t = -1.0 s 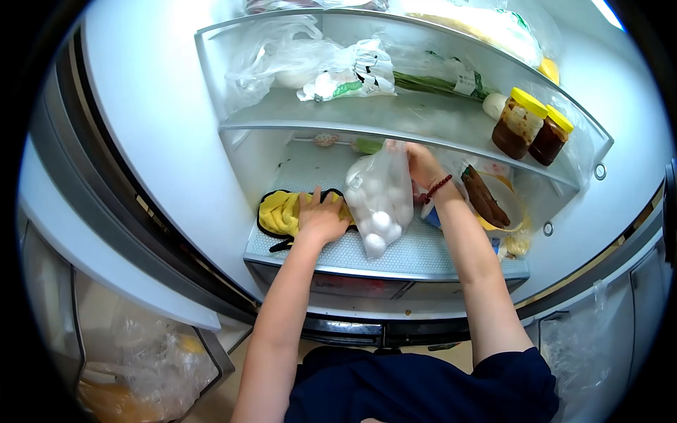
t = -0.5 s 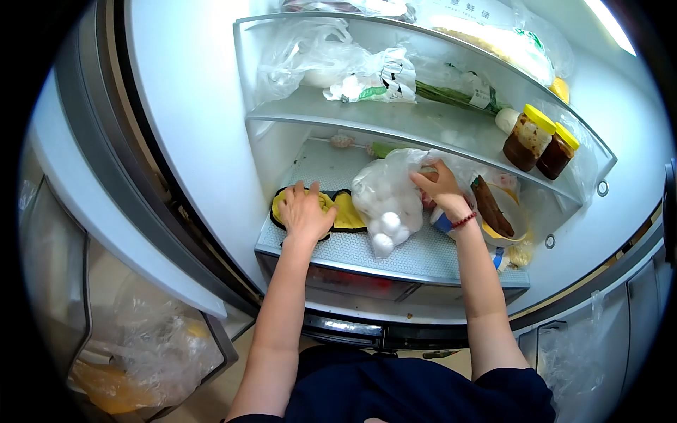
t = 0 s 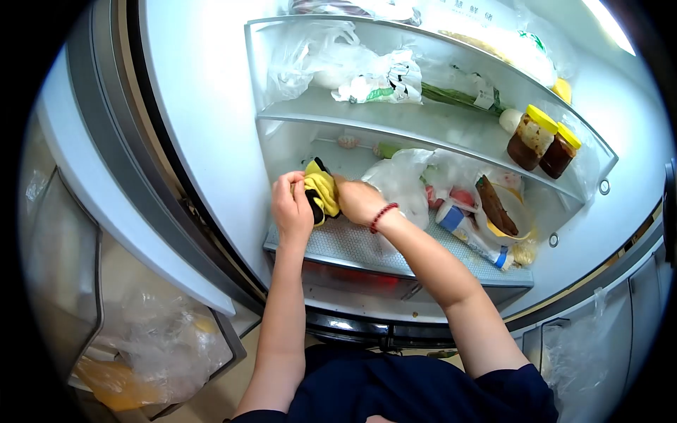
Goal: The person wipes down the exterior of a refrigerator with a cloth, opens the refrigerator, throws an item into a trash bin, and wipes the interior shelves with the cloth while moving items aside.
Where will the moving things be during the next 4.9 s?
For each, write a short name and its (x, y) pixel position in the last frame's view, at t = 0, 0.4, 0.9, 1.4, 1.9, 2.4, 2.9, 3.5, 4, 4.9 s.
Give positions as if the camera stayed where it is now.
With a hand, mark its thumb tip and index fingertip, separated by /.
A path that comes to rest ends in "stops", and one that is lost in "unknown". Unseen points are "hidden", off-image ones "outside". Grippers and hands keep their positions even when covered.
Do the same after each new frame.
yellow cloth with black trim: (320, 191) (319, 174) (312, 171) (309, 164) (310, 177) (299, 252) (320, 183) (315, 177) (317, 179) (314, 197)
left hand: (300, 181)/(300, 179) (310, 193)/(306, 178) (327, 203)/(314, 180) (332, 196)/(314, 173) (327, 214)/(319, 203) (337, 280)/(333, 261) (325, 231)/(311, 210) (331, 218)/(313, 194) (335, 220)/(318, 198) (334, 218)/(328, 217)
right hand: (339, 197)/(341, 196) (340, 149)/(343, 131) (310, 163)/(312, 142) (314, 136)/(321, 134) (308, 170)/(301, 161) (293, 228)/(283, 232) (308, 194)/(311, 183) (309, 167)/(311, 159) (314, 168)/(315, 165) (301, 188)/(296, 181)

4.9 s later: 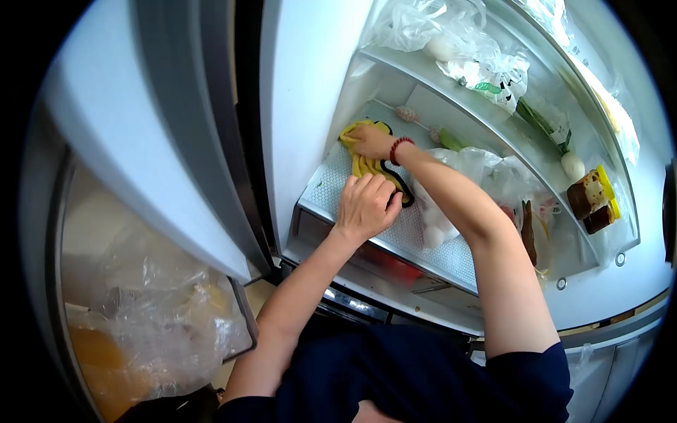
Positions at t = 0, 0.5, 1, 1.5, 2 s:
yellow cloth with black trim: (370, 164) (358, 222) (379, 150) (370, 150) (380, 137)
left hand: (394, 197)/(389, 193) (391, 252)/(390, 248) (394, 198)/(387, 170) (384, 175)/(382, 153) (392, 187)/(381, 164)
right hand: (354, 147)/(347, 138) (367, 198)/(353, 205) (393, 172)/(397, 155) (372, 184)/(364, 177) (389, 148)/(389, 137)

